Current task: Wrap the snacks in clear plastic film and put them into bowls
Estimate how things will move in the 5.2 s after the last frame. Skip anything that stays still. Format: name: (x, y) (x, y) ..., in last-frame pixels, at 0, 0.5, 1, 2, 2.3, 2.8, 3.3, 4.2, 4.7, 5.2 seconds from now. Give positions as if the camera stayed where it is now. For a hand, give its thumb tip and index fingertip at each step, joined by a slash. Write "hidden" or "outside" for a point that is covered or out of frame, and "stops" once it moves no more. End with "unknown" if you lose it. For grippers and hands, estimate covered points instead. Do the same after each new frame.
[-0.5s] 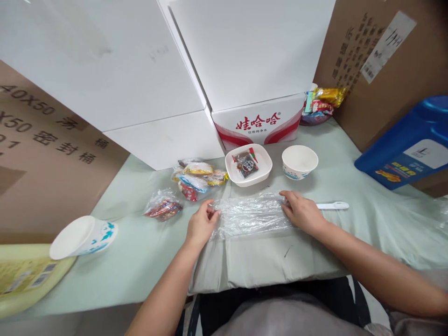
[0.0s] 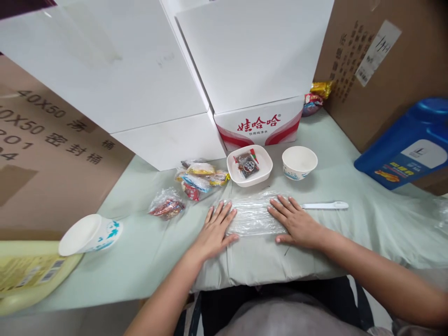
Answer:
clear plastic film sheet: (252, 217) (252, 215) (247, 211) (271, 218) (269, 215) (269, 215) (265, 203) (267, 207) (269, 205) (267, 184)
left hand: (238, 236)/(237, 210) (209, 233)/(215, 232) (217, 209)/(215, 196) (272, 257)/(283, 243) (267, 246)/(266, 214) (267, 242)/(274, 224) (259, 231)/(264, 223) (254, 221)/(265, 216) (260, 221)/(267, 216) (250, 213)/(254, 213)
right hand: (275, 241)/(268, 209) (294, 226)/(291, 228) (275, 207)/(272, 195) (297, 239)/(289, 245) (264, 198)/(259, 198) (258, 196)/(262, 195) (267, 225)/(263, 211) (270, 201)/(267, 199) (273, 192)/(272, 192) (279, 187)/(269, 188)

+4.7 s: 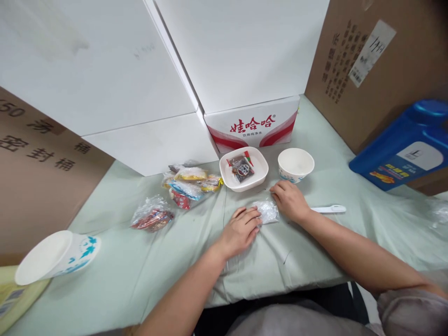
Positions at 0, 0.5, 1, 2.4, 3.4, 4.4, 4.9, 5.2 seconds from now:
clear plastic film sheet: (266, 212) (264, 190) (259, 165) (294, 170) stops
clear plastic film wrap: (190, 174) (190, 174) (190, 174) (260, 219) (248, 219) (250, 222) (254, 206) (258, 206)
golden yellow snack packet: (190, 175) (190, 175) (190, 175) (260, 219) (251, 220) (250, 221) (249, 208) (251, 208)
white utility knife: (325, 209) (325, 209) (325, 209) (298, 205) (296, 198) stops
left hand: (257, 229)/(264, 223) (246, 221)/(251, 220) (248, 228)/(253, 221) (247, 227)/(251, 211) (250, 230)/(246, 207) (235, 212)/(239, 212) (231, 211)/(234, 213) (239, 226)/(248, 228)
right hand: (270, 197)/(269, 197) (277, 193)/(266, 194) (252, 166)/(250, 161) (305, 206)/(300, 202) (254, 231)/(243, 218) (265, 215)/(261, 208) (282, 198)/(280, 198) (266, 224)/(255, 210)

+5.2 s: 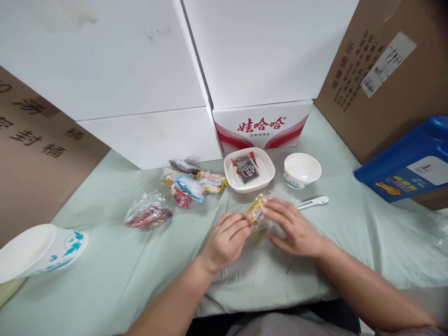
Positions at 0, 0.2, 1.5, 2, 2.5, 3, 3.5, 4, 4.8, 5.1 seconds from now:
clear plastic film wrap: (265, 210) (270, 213) (272, 242) (268, 250) (261, 258) (261, 256) (261, 245) (266, 260) (265, 262) (264, 263)
golden yellow snack packet: (256, 212) (259, 217) (259, 225) (244, 210) (240, 209) (242, 211) (257, 174) (255, 179) stops
left hand: (244, 230)/(254, 233) (254, 243)/(262, 244) (249, 229)/(259, 232) (236, 211)/(231, 202) (234, 216)/(235, 218) (236, 228)/(231, 208) (237, 231)/(236, 205) (225, 218)/(223, 212) (232, 215)/(227, 205) (214, 207)/(215, 204)
right hand: (273, 229)/(263, 214) (269, 231)/(259, 229) (278, 278)/(276, 281) (315, 330)/(286, 297) (253, 234)/(242, 224) (256, 214)/(254, 208) (270, 187)/(274, 169) (280, 266)/(269, 226) (263, 285)/(251, 238) (264, 282)/(254, 235)

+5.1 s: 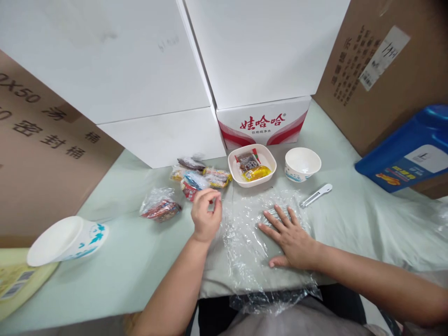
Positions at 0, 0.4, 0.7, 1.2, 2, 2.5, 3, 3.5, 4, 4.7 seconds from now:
clear plastic film wrap: (267, 250) (268, 249) (271, 247) (274, 242) (266, 229) (265, 230) (264, 228) (265, 229) (272, 227) (270, 228)
left hand: (220, 199)/(221, 196) (241, 234)/(248, 210) (248, 239)/(250, 229) (231, 262)/(235, 264) (226, 213)/(221, 205) (224, 215)/(222, 210) (219, 213)/(218, 213) (241, 233)/(245, 218) (242, 251)/(241, 243) (233, 219)/(231, 215)
right hand: (268, 268)/(258, 226) (299, 267)/(286, 229) (326, 294)/(307, 256) (325, 251)/(312, 248) (309, 224)/(302, 212) (307, 224)/(301, 216) (308, 222)/(300, 217) (294, 251)/(288, 223) (320, 254)/(314, 255) (311, 225)/(310, 225)

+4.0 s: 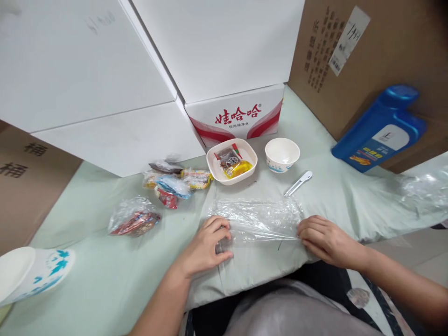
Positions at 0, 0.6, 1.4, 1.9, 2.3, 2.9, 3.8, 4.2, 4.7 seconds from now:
clear plastic film wrap: (258, 222) (256, 223) (250, 218) (270, 239) (265, 231) (259, 221) (258, 212) (260, 217) (260, 212)
left hand: (230, 250)/(228, 243) (218, 219)/(216, 216) (226, 226)/(228, 217) (227, 215)/(240, 207) (266, 271)/(272, 258) (257, 257)/(263, 241) (255, 239)/(259, 232) (245, 238)/(258, 229) (246, 236)/(261, 225)
right hand: (304, 240)/(299, 242) (295, 213)/(294, 213) (272, 255)/(260, 220) (308, 263)/(294, 260) (288, 244)/(275, 248) (254, 203)/(256, 204) (263, 247)/(260, 240) (268, 231)/(264, 233) (262, 199)/(261, 198)

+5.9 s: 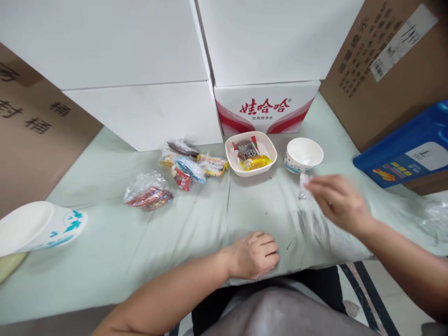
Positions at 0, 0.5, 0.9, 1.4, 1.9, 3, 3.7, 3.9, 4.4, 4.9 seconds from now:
clear plastic film wrap: (305, 185) (305, 169) (305, 158) stops
white utility knife: (316, 190) (316, 190) (316, 190) (316, 190) (316, 190) (316, 190) (316, 190) (316, 190) (309, 197) (302, 209)
film-wrapped yellow and orange snack packet: (213, 165) (213, 165) (213, 165) (215, 166) (224, 179) (246, 203) (241, 215) (255, 223) (272, 220) (267, 216)
film-wrapped light blue snack packet: (190, 169) (190, 169) (190, 169) (190, 169) (194, 174) (214, 189) stops
left hand: (275, 264)/(271, 261) (273, 261)/(273, 256) (273, 258)/(274, 254) (215, 172)/(221, 162) (217, 181)/(223, 179) (244, 202)/(243, 182) (237, 204)/(242, 194) (246, 213)/(249, 215) (249, 206)/(253, 201) (248, 205)/(248, 206)
right hand: (315, 195)/(301, 189) (290, 166)/(295, 163) (326, 191)/(317, 183) (323, 193)/(317, 186) (323, 193)/(318, 186) (323, 193)/(318, 186) (324, 193)/(317, 187) (324, 194)/(317, 187) (321, 199)/(314, 196) (318, 210)/(304, 208)

